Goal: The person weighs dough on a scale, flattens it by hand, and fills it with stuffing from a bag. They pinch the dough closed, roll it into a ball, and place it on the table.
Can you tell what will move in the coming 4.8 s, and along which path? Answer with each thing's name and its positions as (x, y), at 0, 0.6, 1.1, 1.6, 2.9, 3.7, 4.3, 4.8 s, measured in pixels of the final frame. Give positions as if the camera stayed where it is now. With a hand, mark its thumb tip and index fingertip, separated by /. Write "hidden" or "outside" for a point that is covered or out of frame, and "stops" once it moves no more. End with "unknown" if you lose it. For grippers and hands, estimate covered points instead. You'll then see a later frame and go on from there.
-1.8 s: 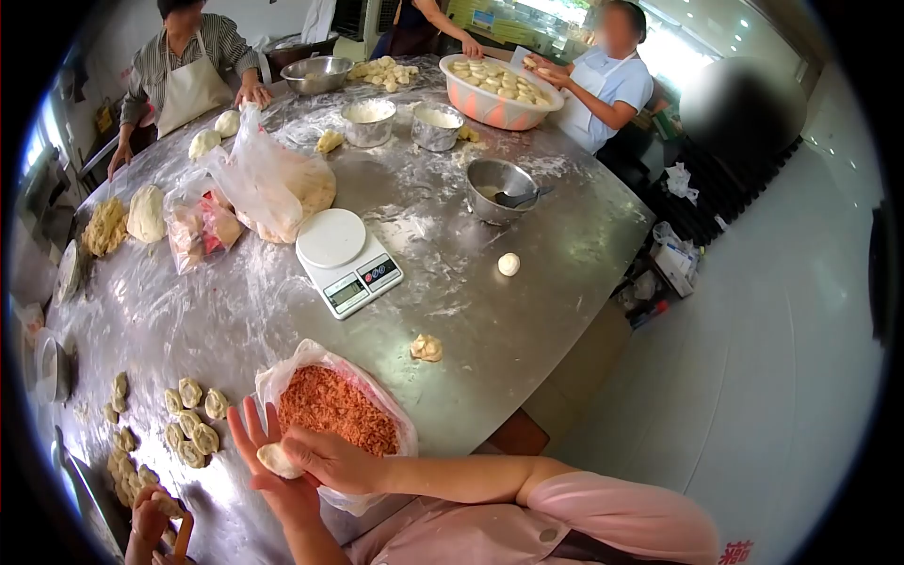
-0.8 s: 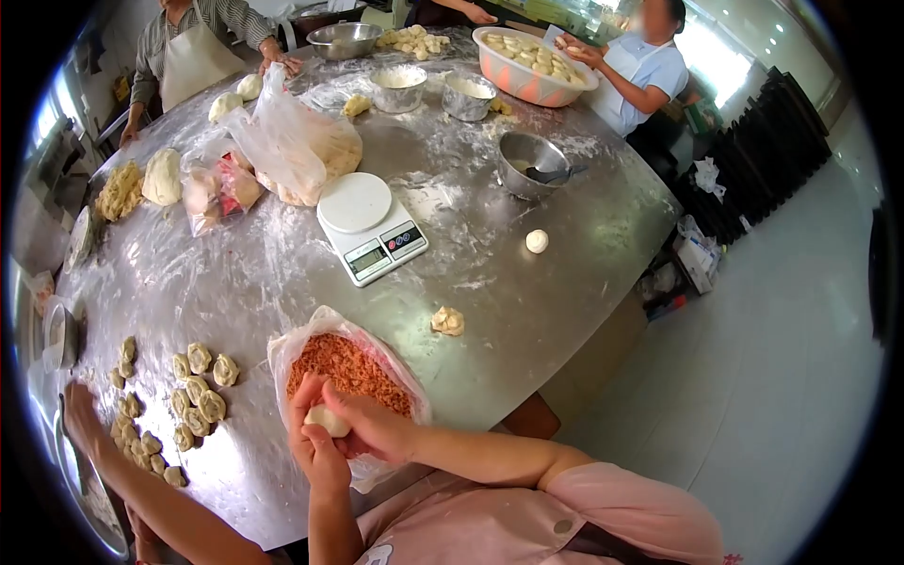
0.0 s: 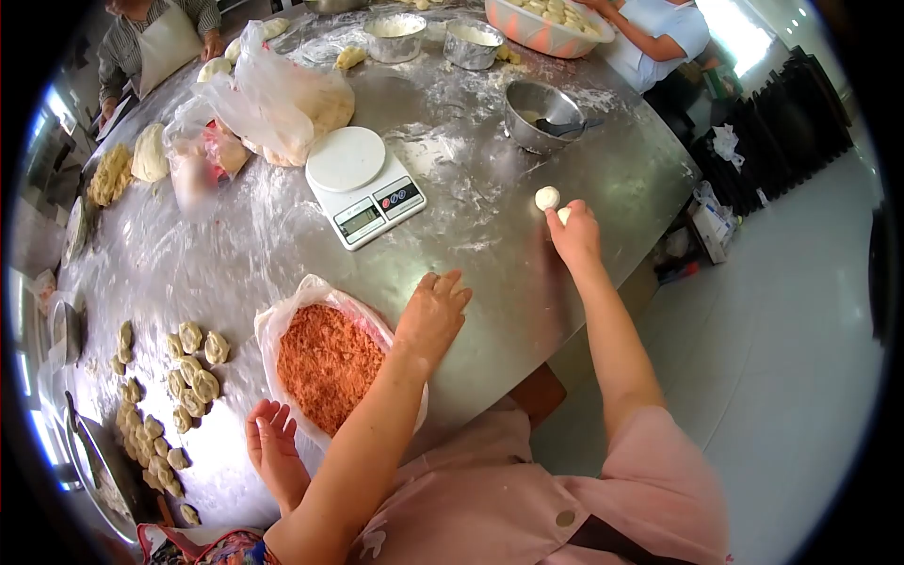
filled dough ball: (182, 420) (182, 420) (182, 420) (187, 417) (307, 390) (309, 379) (320, 382) (323, 358)
left hand: (457, 307)/(463, 295) (174, 287)/(184, 268) (188, 408)/(175, 429) (181, 415)/(175, 426) (281, 380)/(298, 357) (285, 379)/(296, 355) (300, 381)/(308, 351) (278, 368)/(295, 338)
right hand: (551, 210)/(571, 208) (515, 281)/(536, 257) (333, 412)/(315, 386) (311, 390)/(298, 348) (297, 401)/(280, 382) (308, 411)/(292, 354) (297, 390)/(295, 370) (309, 340)/(301, 340)

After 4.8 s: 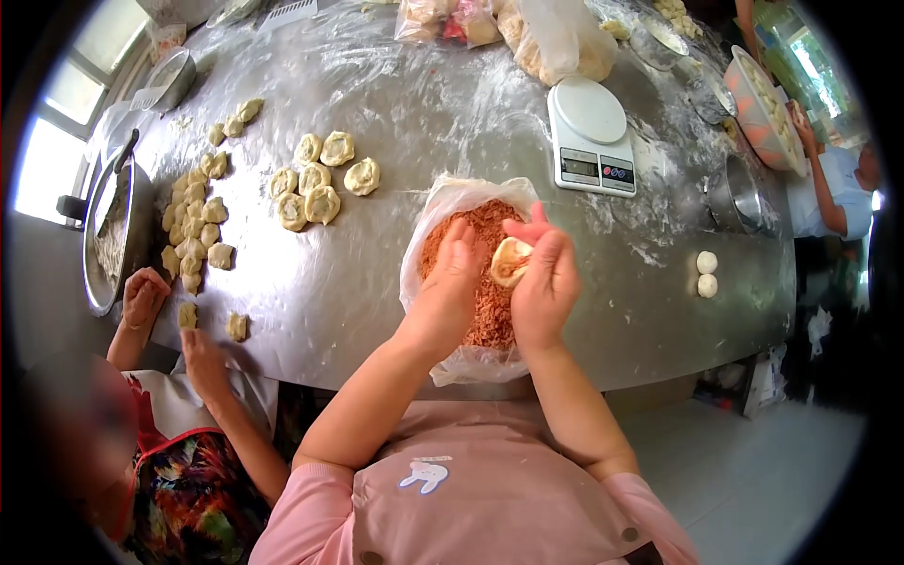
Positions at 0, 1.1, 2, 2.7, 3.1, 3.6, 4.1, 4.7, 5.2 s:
filled dough ball: (511, 261) (494, 277) (481, 282) (432, 282) (442, 285) (466, 296) (692, 303) (705, 309) (705, 309)
left hand: (464, 241)/(484, 224) (486, 276)/(500, 249) (470, 248)/(502, 232) (409, 246)/(464, 274) (395, 248)/(468, 270) (423, 256)/(491, 255) (419, 248)/(445, 232) (399, 262)/(423, 246) (306, 239)/(271, 237)
right hand: (536, 238)/(515, 232) (533, 246)/(515, 214) (521, 258)/(513, 188) (465, 289)/(439, 266) (473, 282)/(446, 267) (486, 275)/(457, 280) (688, 290)/(690, 296) (694, 310)/(724, 312) (611, 305)/(626, 288)

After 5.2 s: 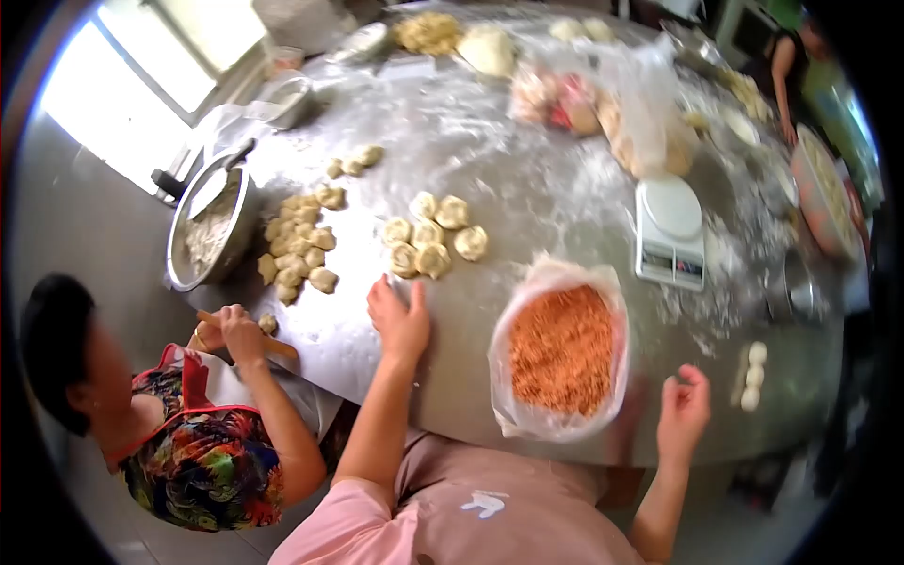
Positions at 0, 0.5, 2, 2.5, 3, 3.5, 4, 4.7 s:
filled dough ball: (403, 260) (412, 262) (546, 349) (555, 340) (545, 333) (554, 355) (565, 355) (570, 339)
left hand: (415, 285)/(380, 276) (413, 270)/(399, 269) (536, 324)/(561, 324) (551, 331)/(565, 323) (544, 321)/(557, 313) (565, 351)/(576, 339) (546, 322)/(585, 324) (568, 343)/(581, 325)
right hand: (668, 384)/(682, 370) (527, 358)/(539, 323) (550, 351)/(550, 328) (567, 350)/(566, 334) (573, 342)/(585, 312) (542, 382)/(561, 332) (608, 331)/(577, 314) (591, 325)/(577, 313)

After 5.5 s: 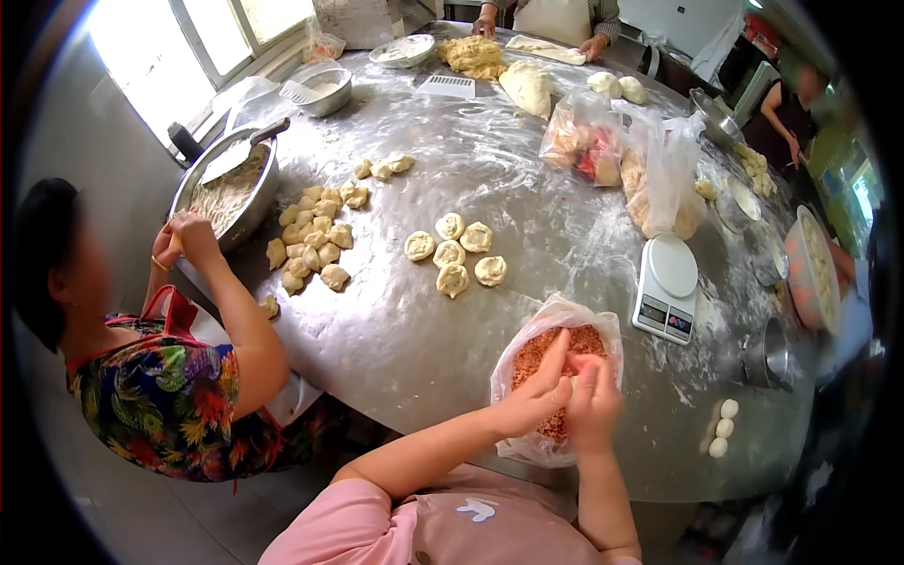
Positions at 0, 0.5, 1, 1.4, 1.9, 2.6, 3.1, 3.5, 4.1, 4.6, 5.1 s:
filled dough ball: (568, 381) hidden hidden hidden (545, 405) (576, 399) (543, 402) (536, 394) (529, 413) (530, 419) (530, 424)
left hand: (571, 387)/(563, 333) (573, 450)/(597, 382) (563, 411)/(566, 393) (558, 417)/(562, 405) (569, 398)/(568, 414) (571, 384)/(584, 373) (543, 360)/(545, 392) (544, 372)/(554, 371) (536, 419)/(551, 380) (551, 441)/(546, 438) (550, 389)/(531, 432)
right hand: (584, 367)/(582, 356) (587, 365)/(594, 332) (560, 382)/(563, 348) (553, 406)/(558, 403) (656, 428)/(661, 424) (682, 445)/(683, 445) (629, 422)/(630, 419) (639, 405)/(644, 398) (527, 412)/(536, 398) (560, 413)/(562, 410) (609, 421)/(619, 405)

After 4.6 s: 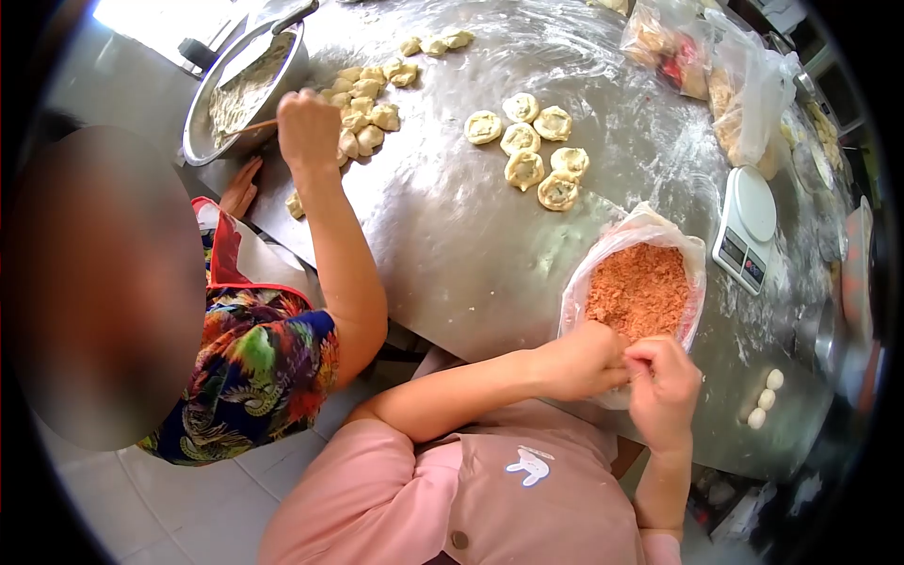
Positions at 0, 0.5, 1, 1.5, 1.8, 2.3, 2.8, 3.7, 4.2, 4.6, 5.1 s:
filled dough ball: (610, 352) (610, 360) (594, 339) (601, 319) (618, 319) (644, 327) (739, 405) (747, 436) (759, 424) (771, 214) (762, 208)
left hand: (625, 383)/(618, 377) (640, 318)/(608, 369) (596, 249)/(585, 326) (618, 299)/(640, 263) (628, 302)/(646, 296) (649, 307)/(670, 304) (679, 334)/(675, 279) (604, 297)/(611, 261) (529, 246)/(530, 228) (548, 256)/(551, 242) (548, 249)/(551, 235)
right hand: (644, 350)/(648, 347) (674, 363)/(687, 347) (692, 356)/(711, 327) (646, 325)/(601, 299) (654, 310)/(606, 298) (665, 320)/(617, 323) (749, 402)/(742, 396) (739, 435)/(754, 452) (756, 407)/(759, 417) (760, 212)/(776, 210) (791, 203)/(795, 211)

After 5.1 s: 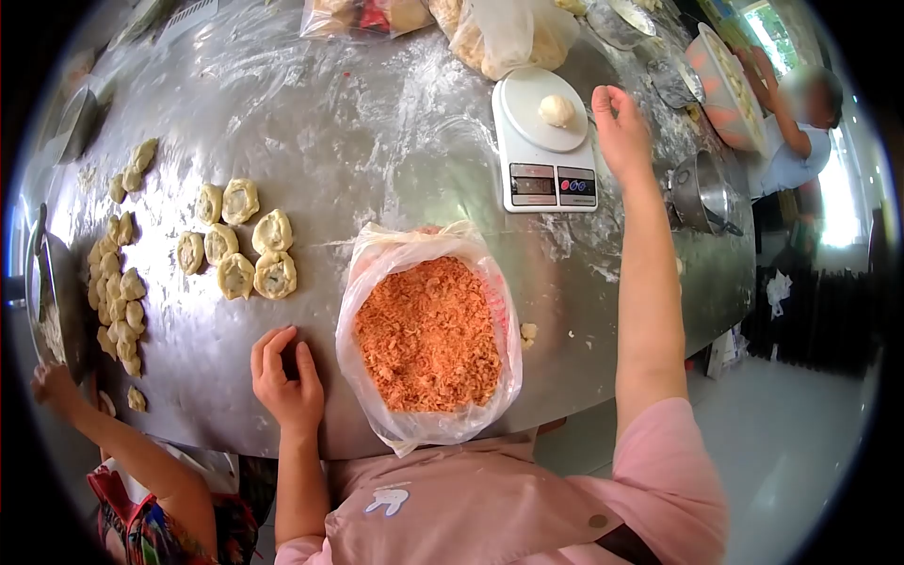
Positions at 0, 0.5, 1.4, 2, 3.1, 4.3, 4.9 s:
filled dough ball: (557, 110) (551, 106) (664, 323) (658, 315) (630, 434) stops
filled dough ball: (236, 277) (236, 277) (236, 277) (236, 277) (366, 386) (407, 362) (417, 390)
left hand: (298, 345)/(291, 333) (296, 348)/(291, 339) (304, 367)/(297, 366) (268, 356)/(241, 351) (349, 373)/(377, 354) (410, 350)/(427, 331) (416, 373)/(436, 354)
right hand: (595, 88)/(609, 88) (533, 101)/(558, 90) (654, 310)/(665, 314) (648, 300)/(673, 296) (429, 358)/(428, 343) (429, 372)/(426, 347) (396, 438)/(416, 352)

